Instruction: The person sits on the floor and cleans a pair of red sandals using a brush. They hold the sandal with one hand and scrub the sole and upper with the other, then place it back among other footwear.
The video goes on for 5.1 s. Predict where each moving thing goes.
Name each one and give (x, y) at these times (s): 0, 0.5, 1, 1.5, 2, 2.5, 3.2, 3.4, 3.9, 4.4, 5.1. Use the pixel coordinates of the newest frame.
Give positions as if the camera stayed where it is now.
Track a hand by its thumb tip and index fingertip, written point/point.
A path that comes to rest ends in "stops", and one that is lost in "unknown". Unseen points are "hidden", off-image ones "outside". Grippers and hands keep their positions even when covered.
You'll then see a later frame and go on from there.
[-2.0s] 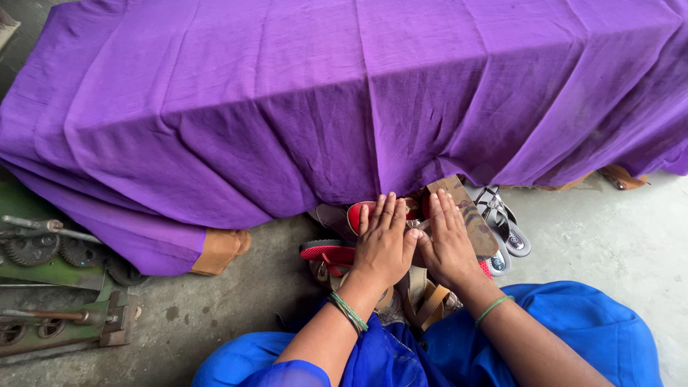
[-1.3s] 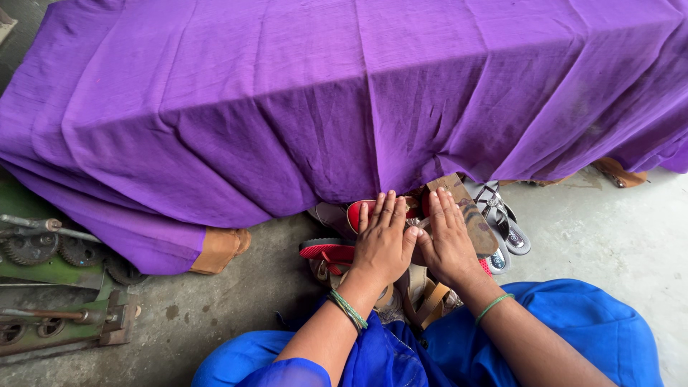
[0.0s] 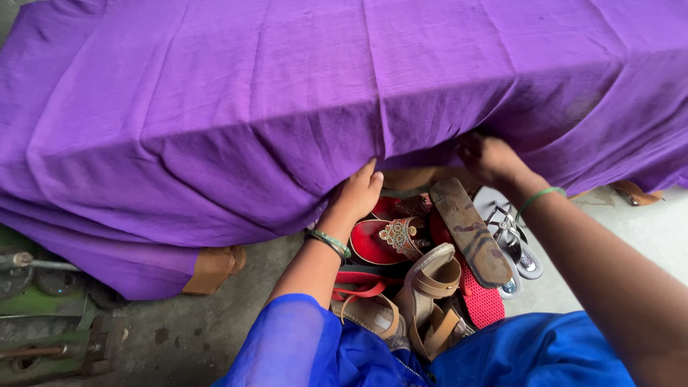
wooden shoe brush: (471, 232) (471, 232) (469, 224) (473, 221) (476, 225) (469, 227) (486, 236) (486, 236) (486, 236) (486, 236) (472, 232)
tan ankle-strap sandal: (430, 299) (430, 299) (430, 299) (441, 286) (424, 280) (390, 244) (403, 254) (400, 255) (430, 245) (428, 242) (425, 284)
left hand: (379, 174)/(371, 159) (364, 196)/(356, 198) (372, 248)/(354, 244) (465, 287)/(425, 241) (417, 265)/(414, 252) (365, 227)/(360, 215) (411, 250)/(394, 243) (410, 255)/(406, 253) (417, 259)/(421, 251) (393, 245)/(398, 235) (437, 250)/(428, 244)
right hand: (460, 150)/(458, 144) (451, 194)/(458, 167) (464, 265)/(482, 208) (474, 259)/(497, 204) (475, 251)/(486, 216) (462, 246)/(477, 212) (429, 268)/(424, 267) (427, 276)/(417, 262) (436, 256)/(457, 249) (441, 278)/(449, 241) (451, 267)/(451, 237)

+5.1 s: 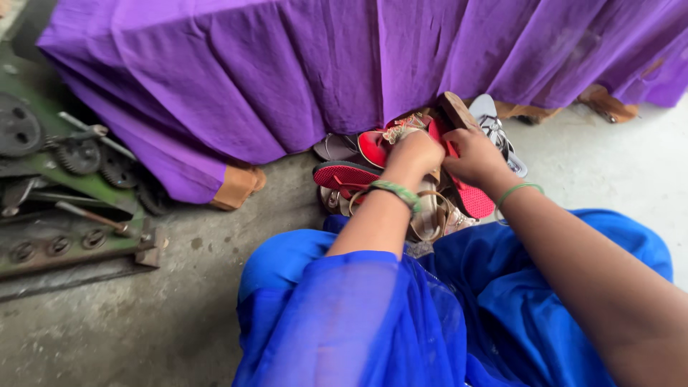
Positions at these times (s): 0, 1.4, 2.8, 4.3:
wooden shoe brush: (462, 121) (479, 155) (486, 173) (486, 173)
tan ankle-strap sandal: (426, 199) (413, 188) (350, 171) (299, 193)
tan ankle-strap sandal: (342, 200) (342, 200) (299, 185) (251, 191)
red dotted flip-flop: (346, 176) (346, 176) (346, 176) (329, 159)
left hand: (434, 148)/(427, 149) (398, 189)/(374, 179) (313, 181)/(310, 180) (301, 178)/(296, 173)
right hand: (446, 160)/(446, 138) (462, 195)/(476, 190) (372, 170)/(366, 167) (313, 190)/(324, 169)

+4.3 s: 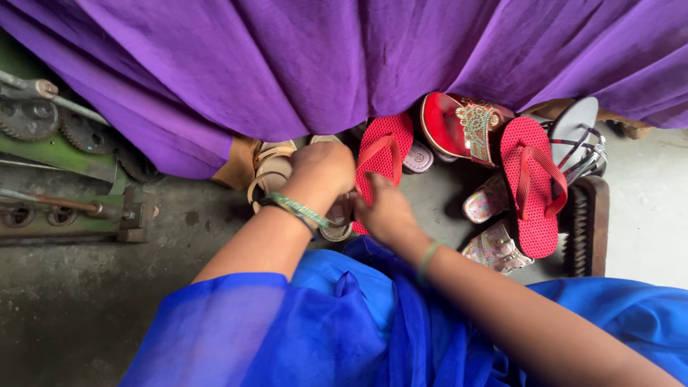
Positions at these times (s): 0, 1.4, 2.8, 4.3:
wooden shoe brush: (588, 228) (588, 228) (588, 228) (629, 257)
red dotted flip-flop: (382, 163) (497, 221) (645, 198) outside
red dotted flip-flop: (532, 187) (541, 201) outside outside
pink floral sandal: (486, 200) (486, 200) (486, 200) (525, 204)
left hand: (344, 186)/(337, 174) (482, 187)/(472, 198) (629, 200)/(616, 192) (509, 222)/(500, 216)
right hand: (354, 197)/(370, 171) (520, 218)/(513, 214) outside (609, 237)/(605, 232)

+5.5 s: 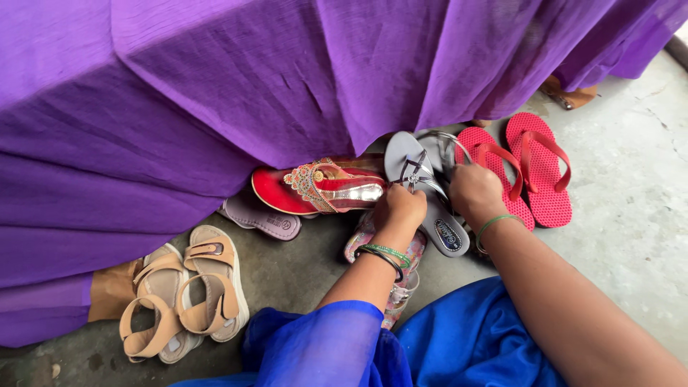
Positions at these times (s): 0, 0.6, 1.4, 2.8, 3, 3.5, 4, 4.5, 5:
red embroidered sandal: (319, 188) (319, 188) (319, 188) (336, 193) (348, 187) (386, 172) (370, 172) (367, 175) (345, 168)
red embroidered sandal: (355, 166) (355, 166) (355, 166) (356, 165) (369, 167) (412, 152) (395, 164) (400, 157) (395, 159)
silver strappy sandal: (425, 193) (449, 188) (463, 180) stops
silver strappy sandal: (446, 156) (483, 163) (504, 185) stops
pink floral sandal: (363, 236) (363, 236) (385, 232) (404, 247) (404, 247) (404, 247) (404, 247) (404, 247) (408, 250)
pink floral sandal: (403, 277) (403, 277) (398, 283) hidden hidden hidden hidden hidden (457, 237)
lilac slipper: (261, 216) (261, 216) (261, 216) (249, 215) (265, 214) (257, 215) (269, 232) (258, 222) (249, 222)
lilac slipper: hidden hidden hidden hidden (300, 207) (300, 207) (301, 221) (299, 215) (289, 210)
left hand: (417, 192)/(406, 195) (438, 202)/(428, 201) (381, 235)/(382, 227) (304, 216)/(303, 214) (293, 195)/(283, 197) (289, 193)/(276, 199) (281, 201)/(281, 200) (286, 198)/(261, 198) (376, 230)/(375, 221)
right hand: (457, 179)/(459, 184) (495, 183)/(507, 175) (414, 311)/(407, 291) (342, 183)/(342, 160) (354, 164)/(348, 151) (389, 139)/(393, 135) (358, 150)/(370, 142) (374, 162)/(380, 161) (518, 232)/(520, 225)

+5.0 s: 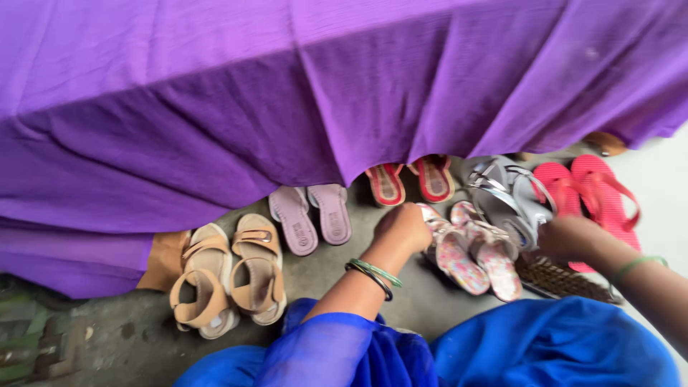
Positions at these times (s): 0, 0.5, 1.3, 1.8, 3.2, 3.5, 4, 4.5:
wooden shoe brush: (564, 279) (601, 270) (643, 285) (458, 253) (463, 235) (455, 259) (435, 288) (427, 249)
red embroidered sandal: (385, 183) (385, 183) (385, 183) (385, 183) (393, 217) (391, 210) (389, 212) (405, 210)
pink floral sandal: (451, 253) (467, 234) (474, 237) (445, 249) stops
left hand: (426, 230)/(424, 223) (516, 253)/(514, 243) (485, 253)/(479, 247) (445, 223)/(433, 219) (385, 214)/(378, 206) (402, 238)/(388, 236) (392, 240)/(373, 233) (427, 276)/(386, 229)
right hand: (542, 255)/(545, 250) (563, 290)/(571, 264) (595, 302)/(579, 263) (447, 229)/(446, 210) (452, 244)/(453, 225) (432, 256)/(441, 222) (430, 285)/(431, 237) (430, 271)/(437, 231)

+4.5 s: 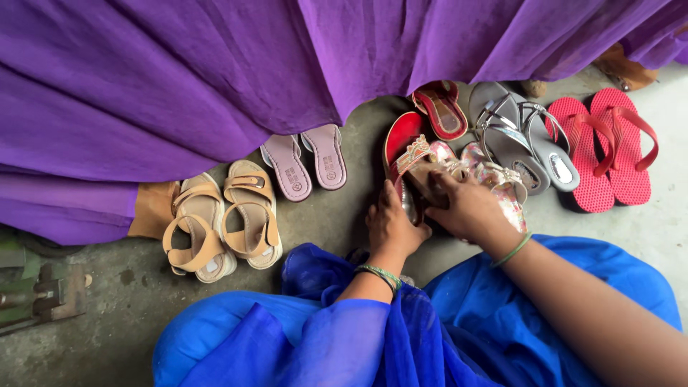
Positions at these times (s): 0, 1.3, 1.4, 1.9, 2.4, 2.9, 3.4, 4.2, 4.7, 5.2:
wooden shoe brush: (435, 188) (432, 180) (418, 190) (431, 183) (415, 226) (419, 206) (429, 177) (413, 216) (431, 180) (409, 197)
left hand: (428, 228)/(385, 179) (416, 223)/(385, 184) (415, 223)/(383, 183) (414, 220)/(387, 187) (416, 214)/(392, 189) (414, 218)/(388, 191) (415, 219)/(386, 192) (416, 223)/(394, 203) (416, 218)/(389, 195) (417, 220)/(394, 201)
right hand: (432, 222)/(440, 180) (428, 225)/(425, 181) (427, 230)/(420, 186) (431, 226)/(425, 182) (434, 244)/(422, 200) (442, 243)/(423, 199) (427, 225)/(420, 179) (428, 238)/(415, 188) (430, 225)/(431, 179) (417, 227)/(415, 180)

